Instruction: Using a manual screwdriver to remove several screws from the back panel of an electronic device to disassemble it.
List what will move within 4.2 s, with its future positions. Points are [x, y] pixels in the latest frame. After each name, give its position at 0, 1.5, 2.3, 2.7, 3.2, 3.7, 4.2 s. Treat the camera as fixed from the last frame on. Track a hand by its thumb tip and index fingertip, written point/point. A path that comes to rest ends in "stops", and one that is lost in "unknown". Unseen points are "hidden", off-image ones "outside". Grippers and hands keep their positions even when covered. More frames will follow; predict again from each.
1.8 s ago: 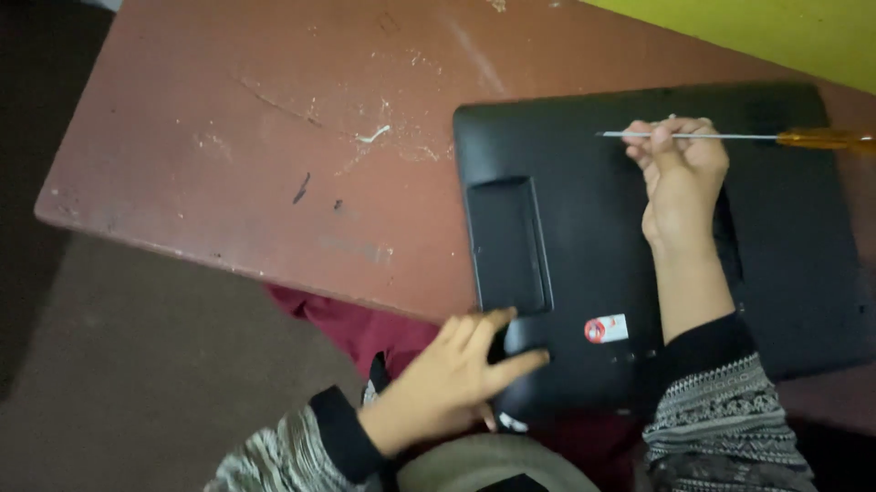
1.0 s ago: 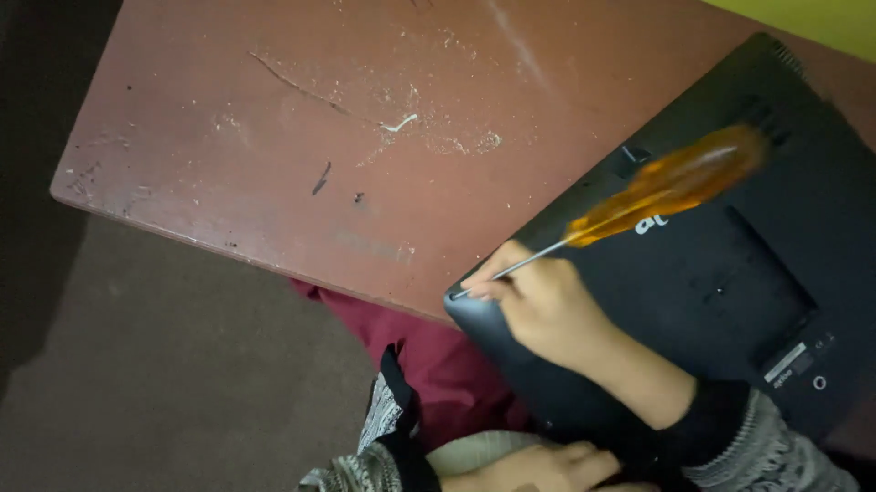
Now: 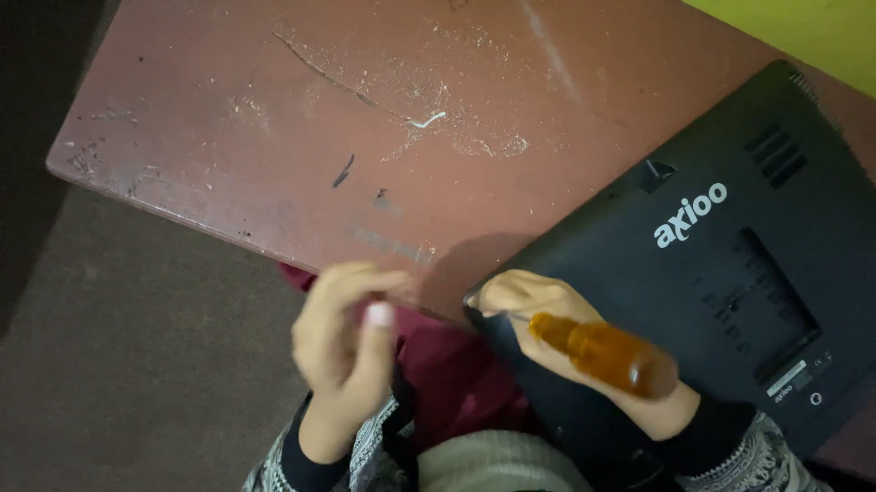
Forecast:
orange-handled screwdriver: [547, 329] [510, 331] [513, 322] [494, 322] [519, 315] [501, 321] [523, 284]
left hand: [375, 303]/[400, 281] [542, 327]/[495, 339] [508, 325]/[519, 320] [496, 317]/[497, 316] [511, 318]/[513, 313] [499, 321]/[498, 311] [498, 307]/[500, 300]
right hand: [514, 307]/[488, 317] [482, 323]/[476, 319] [488, 321]/[495, 326] [478, 319]/[477, 291] [493, 305]/[488, 294] [480, 324]/[480, 300] [488, 292]/[497, 305]

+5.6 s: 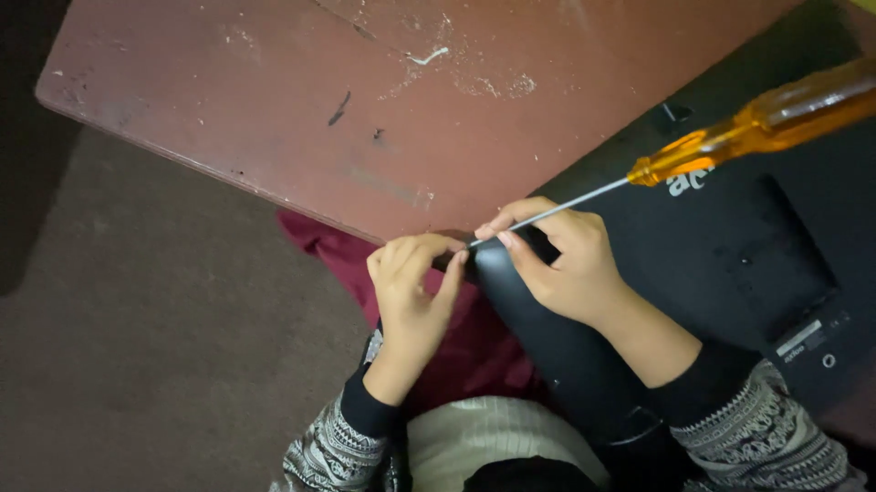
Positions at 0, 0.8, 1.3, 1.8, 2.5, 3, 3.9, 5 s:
orange-handled screwdriver: [641, 175] [643, 156] [636, 159] [803, 191] outside outside [620, 273] [608, 300]
black Axioo all-in-one computer: [732, 267] [732, 267] [732, 267] [726, 251] [677, 269] [657, 243] [695, 241] [711, 242]
left hand: [467, 255]/[461, 250] [337, 121]/[351, 138] [342, 112]/[356, 132] [444, 182]/[452, 182] [577, 285]/[587, 213] [579, 398]/[504, 306] [555, 378]/[490, 298] [703, 321]/[635, 282]
right hand: [501, 229]/[491, 225] [500, 219]/[490, 214] [496, 224]/[487, 217] [773, 207]/[782, 221] outside outside [562, 271]/[549, 274] [549, 278]/[572, 290]

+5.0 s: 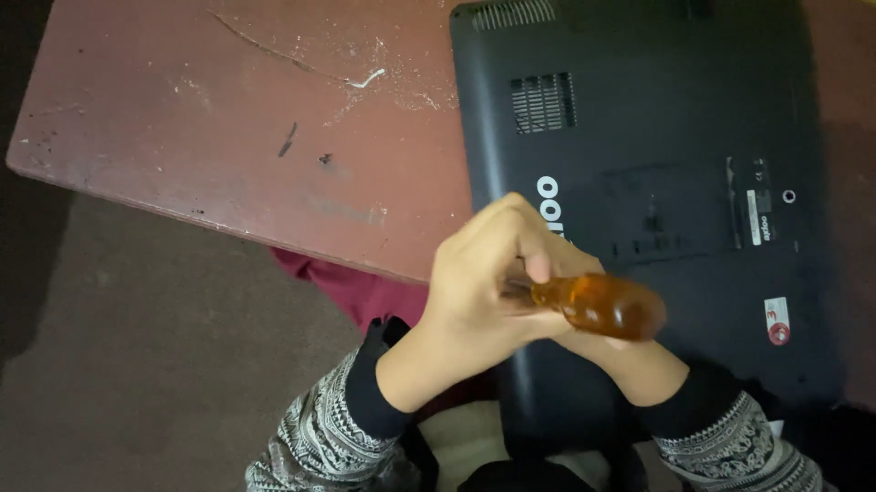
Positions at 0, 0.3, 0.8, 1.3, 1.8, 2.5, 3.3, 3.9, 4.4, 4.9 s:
orange-handled screwdriver: [550, 294] [558, 284] [536, 288] [552, 279] [532, 305] [518, 307] [578, 252] [529, 301] [702, 241] [719, 227]
left hand: [600, 309]/[536, 277] [577, 323]/[569, 237] [536, 284]/[518, 288] [538, 285]/[541, 282] [531, 293]/[516, 291] [514, 289]/[507, 288] [508, 282]/[502, 261] [414, 271]/[425, 264] [460, 281]/[456, 268] [487, 272]/[481, 265]
right hand: [511, 276]/[533, 286] [522, 292]/[542, 304] [503, 283]/[513, 292] [531, 279]/[539, 302] [500, 294]/[523, 286] [498, 287]/[506, 280] [519, 263]/[504, 257] [490, 282]/[485, 267] [527, 256]/[531, 261] [537, 252]/[540, 257]

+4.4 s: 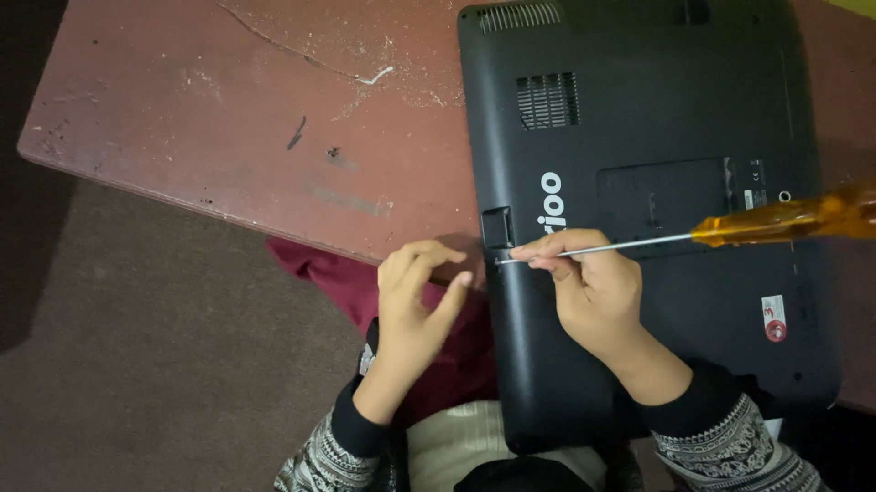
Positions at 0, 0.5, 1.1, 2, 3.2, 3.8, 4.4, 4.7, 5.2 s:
orange-handled screwdriver: [704, 234] [721, 219] [703, 193] [697, 186] outside outside [470, 211] [443, 259] [420, 226]
black Axioo all-in-one computer: [649, 217] [649, 217] [649, 217] [649, 217] [631, 213] [672, 236] [634, 231] stops
left hand: [466, 274]/[463, 261] [493, 266]/[488, 258] [295, 151]/[299, 153] [299, 137]/[315, 131] [531, 150]/[492, 73] [443, 285]/[427, 237] [261, 267]/[247, 254] [275, 256]/[267, 246] [349, 226]/[390, 162]
right hand: [534, 250]/[538, 254] [544, 245]/[547, 249] [552, 231]/[553, 234] [553, 230]/[555, 232] [831, 246]/[835, 251] [683, 197]/[698, 191] [423, 241]/[409, 241] [414, 254]/[407, 266] [382, 265]/[375, 259]

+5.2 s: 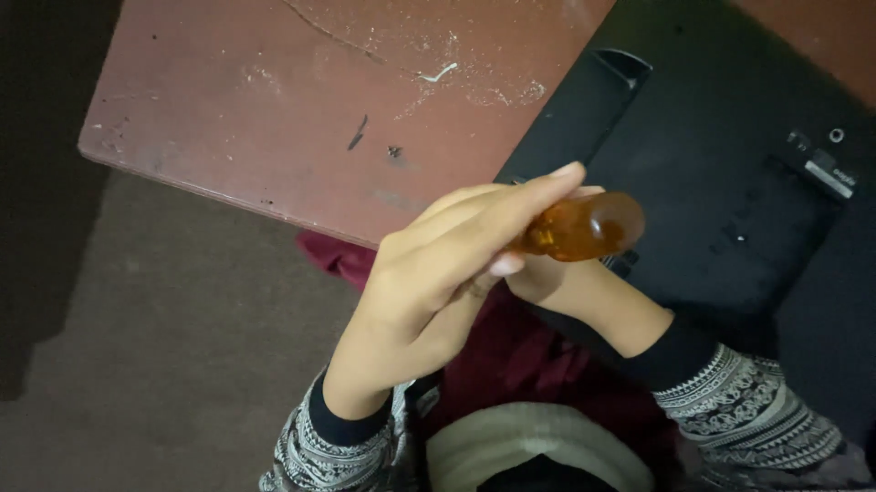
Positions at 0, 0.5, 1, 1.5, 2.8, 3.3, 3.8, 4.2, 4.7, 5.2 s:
orange-handled screwdriver: [534, 235] [553, 219] [496, 235] [531, 248] [499, 261] [491, 236] [478, 231] [492, 233] [541, 205] [606, 188]
left hand: [511, 243]/[559, 173] [519, 226]/[584, 162] [542, 250]/[550, 197] [552, 313]/[519, 215] [507, 257]/[477, 254] [482, 257]/[496, 243] [489, 256]/[468, 242] [424, 258]/[432, 245] [462, 262]/[454, 245] [442, 232]/[436, 234]
right hand: [462, 271]/[456, 265] [468, 270]/[472, 272] [483, 264]/[497, 273] [498, 257]/[517, 250] [478, 261]/[492, 253] [479, 248]/[470, 251] [488, 245]/[482, 256] [459, 267]/[464, 247] [482, 234]/[465, 236] [495, 211]/[481, 210]

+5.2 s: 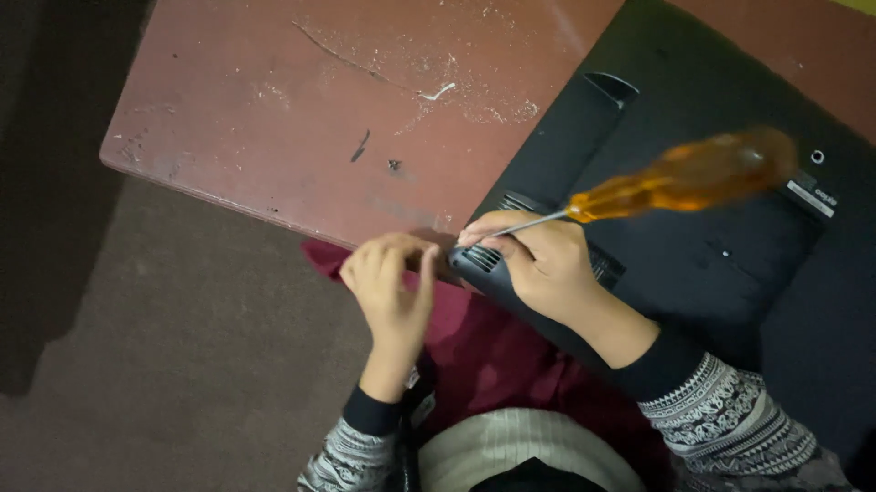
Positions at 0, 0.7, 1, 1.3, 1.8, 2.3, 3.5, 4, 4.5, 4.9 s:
orange-handled screwdriver: [580, 209] [592, 193] [613, 191] [816, 118] [713, 144] [594, 196] [501, 241] [508, 220] [527, 170] [541, 167]
black Axioo all-in-one computer: [710, 250] [710, 250] [710, 250] [705, 243] [707, 261] [690, 279] [711, 264] stops
left hand: [431, 245]/[425, 247] [364, 161]/[359, 164] [369, 174]/[358, 168] [458, 215]/[452, 182] [490, 296]/[494, 248] [482, 328]/[481, 281] [548, 198]/[536, 173] [501, 216]/[495, 222] [504, 214]/[478, 156] [481, 230]/[488, 212]
right hand: [477, 228]/[463, 227] [475, 213]/[465, 212] [489, 207]/[481, 208] [638, 106]/[637, 114] [588, 148]/[579, 156] [524, 208]/[500, 212] [499, 236]/[485, 227] [489, 223]/[497, 225] [495, 208]/[502, 213] [505, 196]/[499, 196]

